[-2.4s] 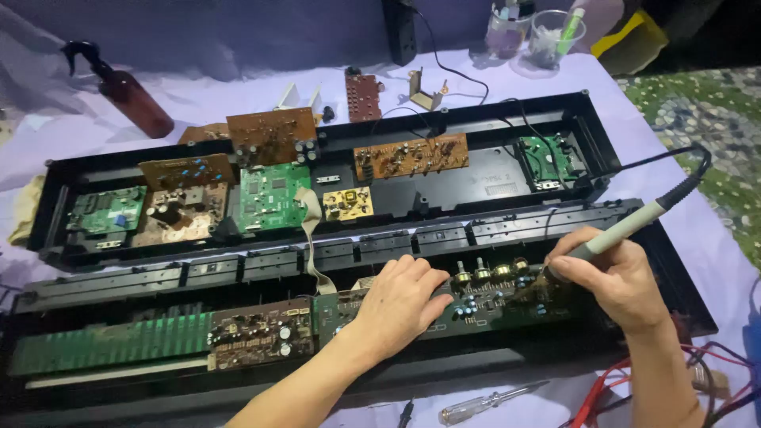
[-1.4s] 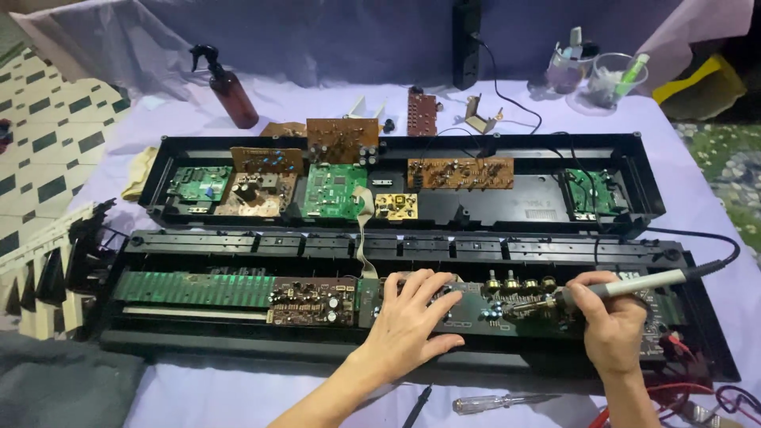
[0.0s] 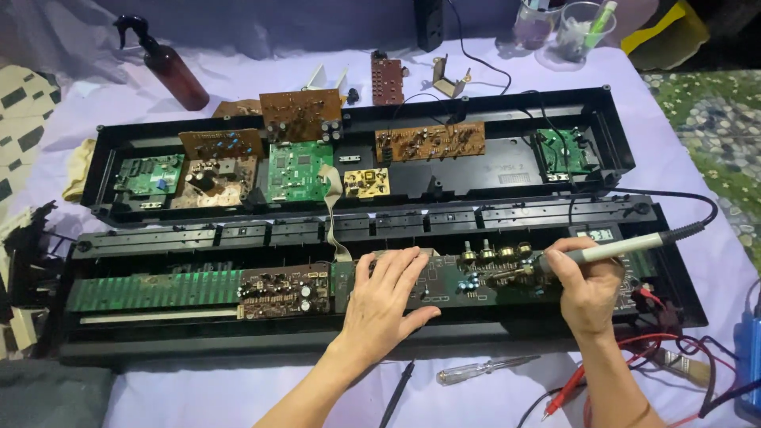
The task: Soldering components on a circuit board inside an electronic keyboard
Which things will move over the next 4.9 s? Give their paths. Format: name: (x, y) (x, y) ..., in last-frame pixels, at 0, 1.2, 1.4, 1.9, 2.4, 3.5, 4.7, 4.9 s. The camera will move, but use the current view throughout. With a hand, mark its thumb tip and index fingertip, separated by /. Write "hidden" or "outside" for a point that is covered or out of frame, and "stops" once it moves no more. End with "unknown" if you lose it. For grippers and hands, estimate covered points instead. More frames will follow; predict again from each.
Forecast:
white and gray soldering iron: (596, 253) (591, 262) (591, 264) (586, 263) (599, 259) (604, 265) (592, 279) (577, 306)
right hand: (555, 251)/(550, 255) (541, 269)/(541, 265) (543, 269)/(542, 265) (537, 268)/(539, 265) (552, 256)/(551, 261) (556, 267)/(554, 267) (540, 275)/(544, 280) (523, 295)/(529, 290)

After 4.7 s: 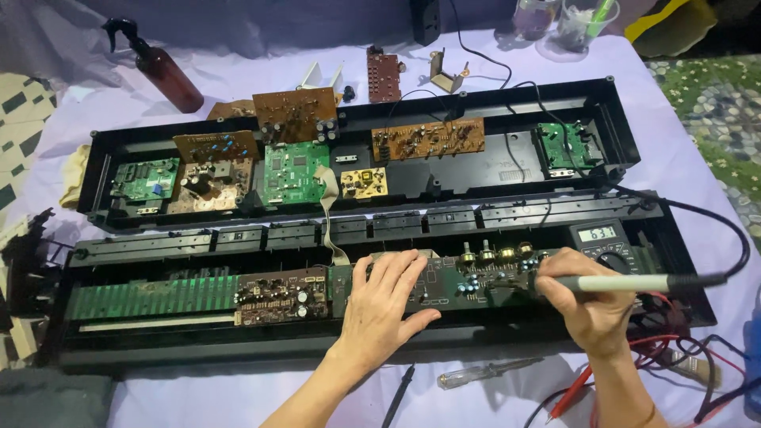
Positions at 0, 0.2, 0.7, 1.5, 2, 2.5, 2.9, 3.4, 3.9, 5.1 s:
white and gray soldering iron: (593, 283) (578, 311) (606, 282) (596, 280) (590, 295) (597, 275) (595, 284) (593, 286) (632, 274) (625, 263)
right hand: (540, 278)/(544, 283) (522, 299)/(529, 294) (556, 274)/(555, 278) (547, 273)/(548, 277) (538, 283)/(542, 286) (550, 270)/(548, 274) (544, 276)/(545, 280) (541, 277)/(543, 282) (583, 263)/(579, 271) (579, 260)/(573, 268)

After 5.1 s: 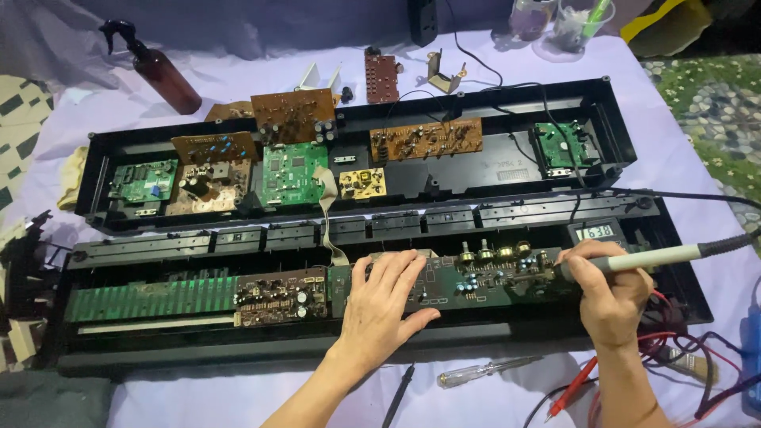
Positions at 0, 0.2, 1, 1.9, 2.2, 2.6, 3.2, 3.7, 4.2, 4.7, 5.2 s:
white and gray soldering iron: (623, 262) (620, 259) (621, 259) (616, 260) (616, 261) (631, 259) (627, 259) (616, 261) (604, 261) (585, 266) (592, 264)
right hand: (577, 258)/(572, 266) (575, 256)/(570, 260) (577, 259)/(572, 262) (570, 259)/(568, 264) (570, 258)/(568, 264) (583, 255)/(578, 260) (581, 253)/(577, 261) (568, 257)/(565, 256) (557, 258)/(553, 258) (537, 263)/(537, 257) (544, 260)/(542, 257)

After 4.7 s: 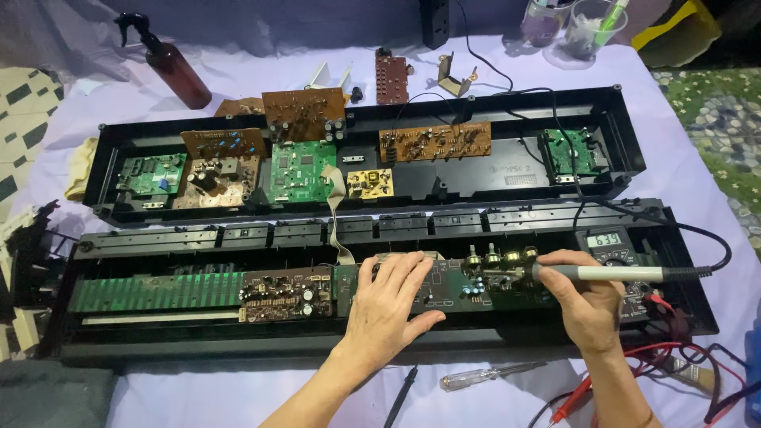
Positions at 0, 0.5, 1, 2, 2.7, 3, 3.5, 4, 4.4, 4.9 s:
white and gray soldering iron: (592, 273) (599, 271) (597, 272) (601, 271) (601, 273) (603, 273) (600, 278) (601, 279) (594, 289) (607, 284)

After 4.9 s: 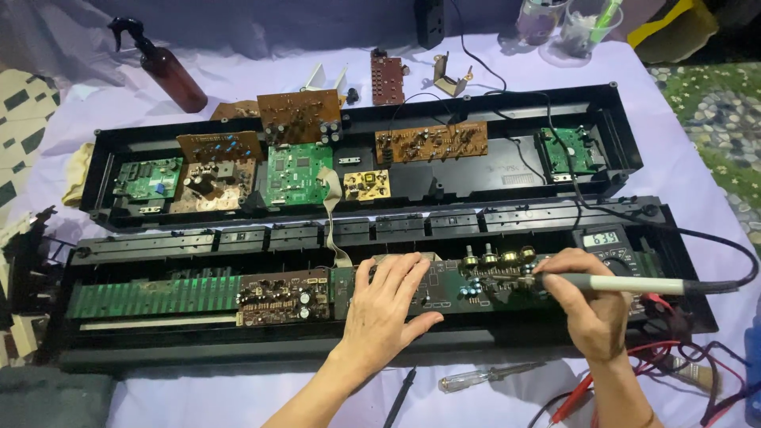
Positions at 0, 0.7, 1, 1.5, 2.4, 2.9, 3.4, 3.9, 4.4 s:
white and gray soldering iron: (605, 283) (593, 292) (590, 300) (592, 302) (603, 300) (597, 291) (612, 288) (600, 289) (603, 284)
right hand: (551, 277)/(546, 272) (540, 282)/(537, 278) (534, 289)/(534, 288) (536, 284)/(538, 283) (547, 282)/(547, 280) (544, 278)/(544, 272) (557, 278)/(555, 270) (546, 283)/(545, 277) (550, 280)/(546, 272)

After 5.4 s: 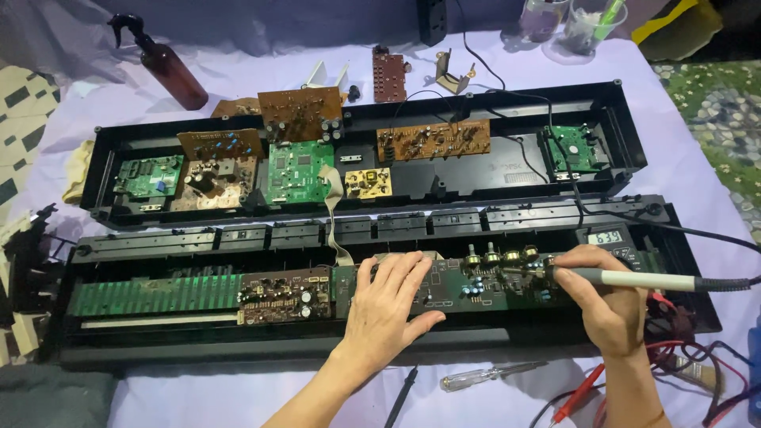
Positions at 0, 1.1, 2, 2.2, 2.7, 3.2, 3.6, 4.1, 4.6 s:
white and gray soldering iron: (616, 278) (615, 276) (617, 275) (618, 275) (623, 275) (617, 281) (619, 277) (626, 273) (634, 274)

